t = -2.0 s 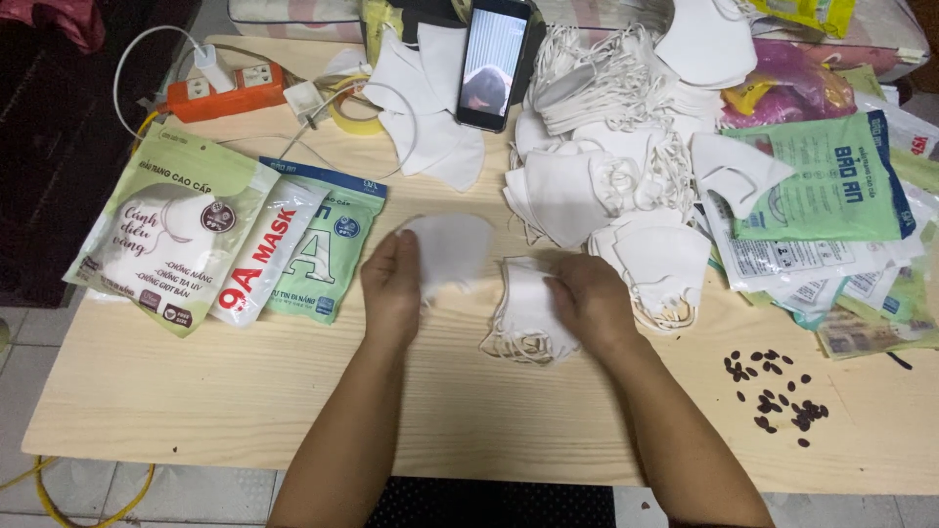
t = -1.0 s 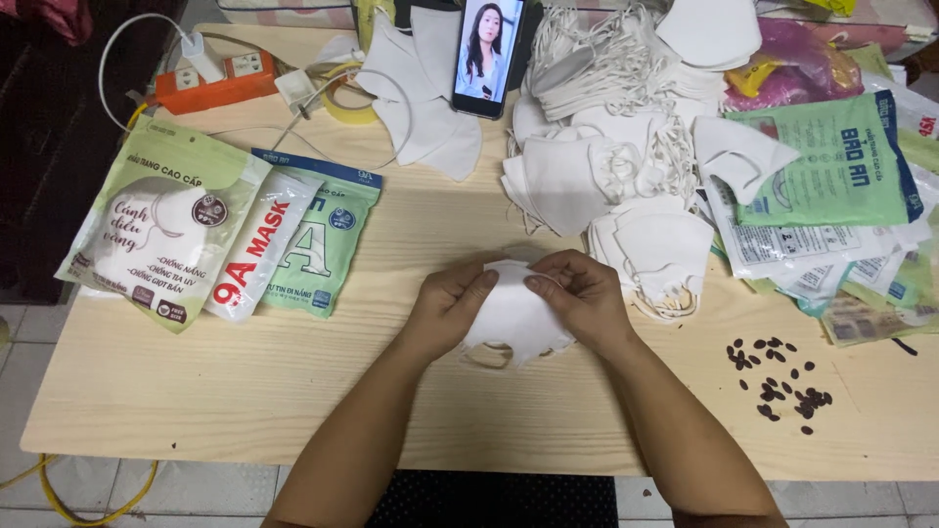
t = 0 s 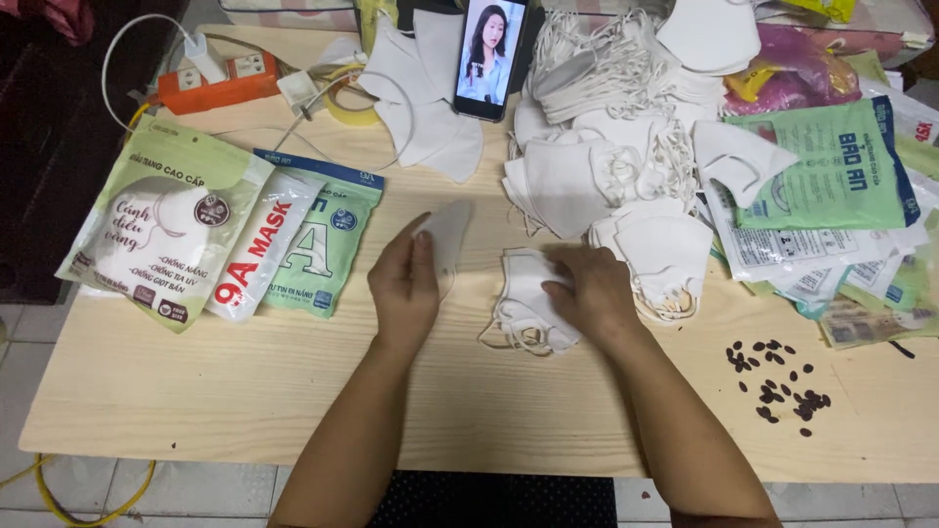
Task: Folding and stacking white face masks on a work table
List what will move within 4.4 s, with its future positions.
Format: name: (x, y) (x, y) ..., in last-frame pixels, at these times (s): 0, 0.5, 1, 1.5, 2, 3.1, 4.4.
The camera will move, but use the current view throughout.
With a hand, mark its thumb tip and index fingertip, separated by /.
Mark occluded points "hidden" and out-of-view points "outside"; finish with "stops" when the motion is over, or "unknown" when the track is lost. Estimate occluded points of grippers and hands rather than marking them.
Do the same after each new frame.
stack of white face masks: (443, 246) (471, 263) (504, 302) (459, 258) (477, 272) (511, 306) (448, 245)
small bunch of white masks: (534, 301) (535, 303) (537, 306) (538, 308) (545, 323) hidden (536, 300)
left hand: (419, 235)/(427, 215) (432, 238)/(449, 230) (485, 267)/(503, 266) (410, 227)/(415, 228) (439, 235)/(443, 235) (489, 269)/(502, 272) (398, 225)/(403, 214)
right hand: (546, 286)/(548, 260) (561, 286)/(573, 264) (529, 288)/(542, 267) (540, 275)/(550, 247) (540, 292)/(551, 264) (523, 300)/(533, 257) (547, 273)/(549, 254)

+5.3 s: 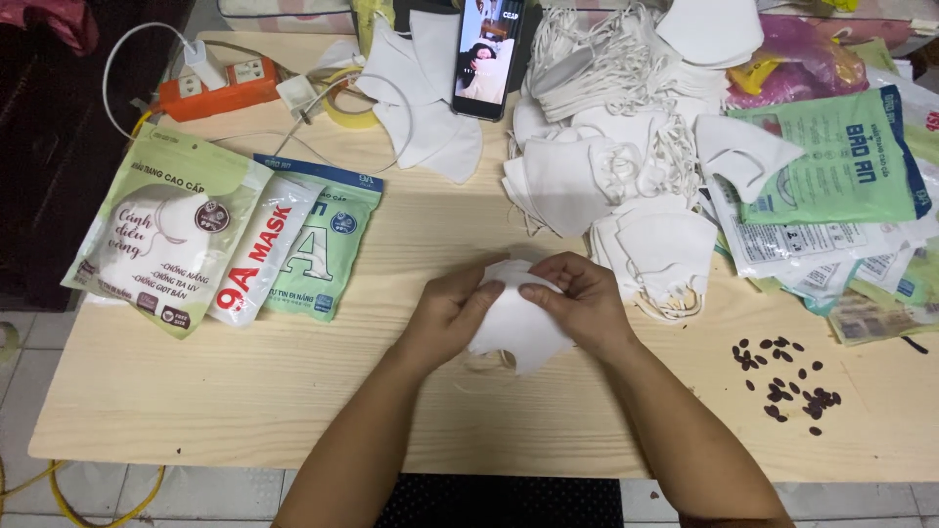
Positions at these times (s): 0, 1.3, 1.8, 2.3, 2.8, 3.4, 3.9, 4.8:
stack of white face masks: (514, 312) (446, 250) (513, 313) (510, 300) (518, 312) (481, 273) (395, 228) (483, 290)
small bunch of white masks: hidden (562, 297) (537, 314) (531, 297) (529, 316) hidden hidden hidden
batch of white masks: (556, 185) (556, 185) (556, 185) (556, 185) (556, 185) (546, 181) (512, 259) (590, 274)
left hand: (498, 279)/(507, 270) (412, 233)/(415, 217) (484, 267)/(500, 257) (479, 264)/(489, 253) (502, 275)/(506, 262) (438, 245)/(440, 241) (345, 224)/(343, 215) (456, 253)/(455, 239)
right hand: (523, 289)/(534, 271) (583, 266)/(592, 248) (543, 286)/(550, 269) (555, 265)/(562, 254) (538, 281)/(542, 268) (561, 193)/(578, 119) (553, 305)/(517, 239) (639, 265)/(636, 237)

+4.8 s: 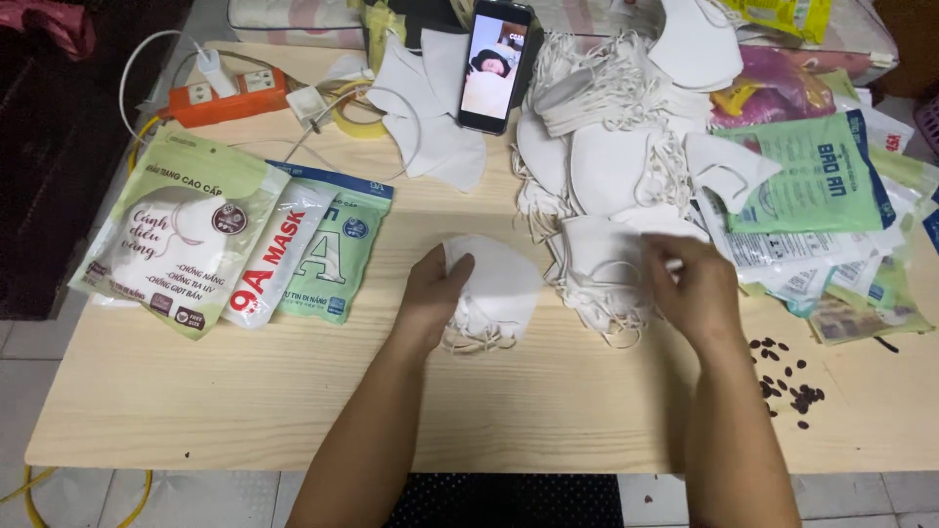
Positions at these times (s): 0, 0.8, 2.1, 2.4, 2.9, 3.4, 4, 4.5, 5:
stack of white face masks: (491, 290) (507, 293) (513, 299) (511, 299) (513, 300) (513, 294) (509, 299) (520, 297) (517, 304)
white face mask: (605, 255) (597, 260) (521, 294) hidden hidden hidden hidden hidden hidden
white face mask: hidden hidden hidden hidden hidden (592, 256) (595, 265) (526, 290) (519, 296)
left hand: (467, 255)/(463, 242) (491, 264)/(496, 253) (489, 265)/(484, 263) (481, 263)/(480, 260) (483, 263)/(477, 259) (479, 257)/(475, 250) (483, 258)/(484, 252) (495, 251)/(510, 250) (495, 258)/(503, 254)
right hand: (639, 264)/(636, 239) (627, 247)/(632, 239) (743, 352)/(733, 345) (633, 439)/(632, 448) (609, 262)/(602, 248) (600, 270)/(628, 229) (632, 243)/(645, 233) (552, 266)/(554, 252) (541, 271)/(542, 258)

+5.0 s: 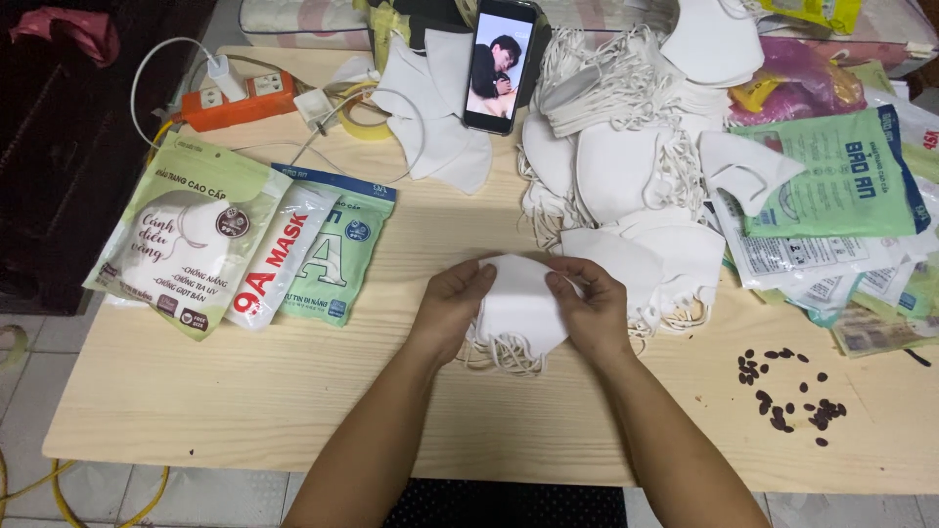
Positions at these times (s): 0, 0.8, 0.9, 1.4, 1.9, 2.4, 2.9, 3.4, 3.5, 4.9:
white face mask: hidden (593, 262) (593, 263) (572, 285) (526, 307) hidden hidden hidden hidden hidden
white face mask: hidden hidden hidden hidden hidden (592, 268) (593, 274) (565, 286) (542, 300) (529, 303)
right hand: (544, 278)/(546, 264) (610, 272)/(632, 238) (609, 270)/(631, 239) (601, 264)/(606, 252) (543, 289)/(548, 277) (612, 264)/(631, 238) (620, 262)/(632, 243) (590, 258)/(603, 250) (567, 270)/(578, 262) (623, 268)/(632, 251)

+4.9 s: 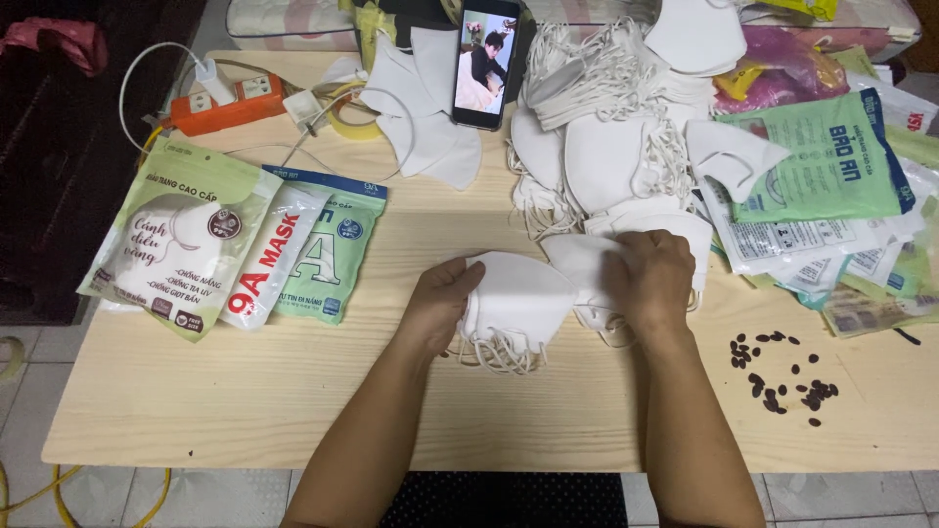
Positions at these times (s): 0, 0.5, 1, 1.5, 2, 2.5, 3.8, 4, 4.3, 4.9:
white face mask: (584, 267) (582, 262) (519, 296) hidden hidden hidden hidden hidden hidden hidden
white face mask: hidden hidden hidden (591, 277) (591, 278) (604, 264) (526, 299) hidden hidden hidden
white face mask: hidden hidden hidden hidden hidden hidden (595, 259) (596, 259) (605, 252) (520, 302)
left hand: (487, 261)/(491, 266) (491, 260)/(495, 263) (489, 263)/(496, 259) (487, 261)/(494, 257) (484, 263)/(492, 257) (484, 263)/(492, 258) (484, 263)/(490, 257) (484, 266)/(487, 253) (487, 281)/(476, 238) (495, 266)/(499, 259)
right hand: (614, 258)/(622, 241) (621, 239)/(626, 231) (543, 272)/(549, 265) (607, 270)/(620, 240) (620, 263)/(625, 247) (655, 246)/(657, 241) (624, 251)/(640, 228) (623, 261)/(644, 228) (646, 234)/(656, 233) (538, 275)/(547, 263)

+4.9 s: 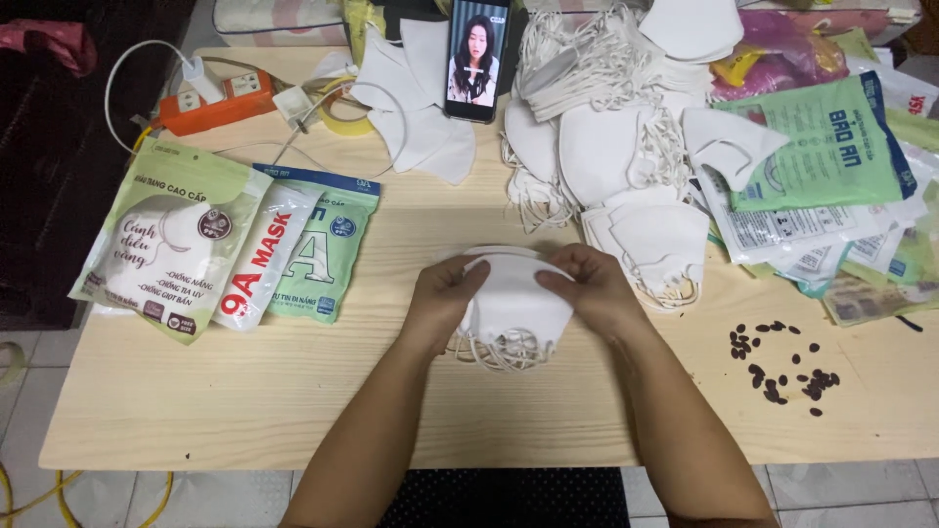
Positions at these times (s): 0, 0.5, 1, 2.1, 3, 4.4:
white face mask: (656, 239) (647, 235) (612, 259) (535, 288) (527, 296) hidden
white face mask: hidden hidden hidden (651, 236) (638, 239) (547, 293)
right hand: (534, 269)/(543, 256) (648, 243)/(691, 200) (633, 261)/(662, 213) (562, 272)/(570, 268) (623, 246)/(660, 210) (555, 273)/(569, 255)

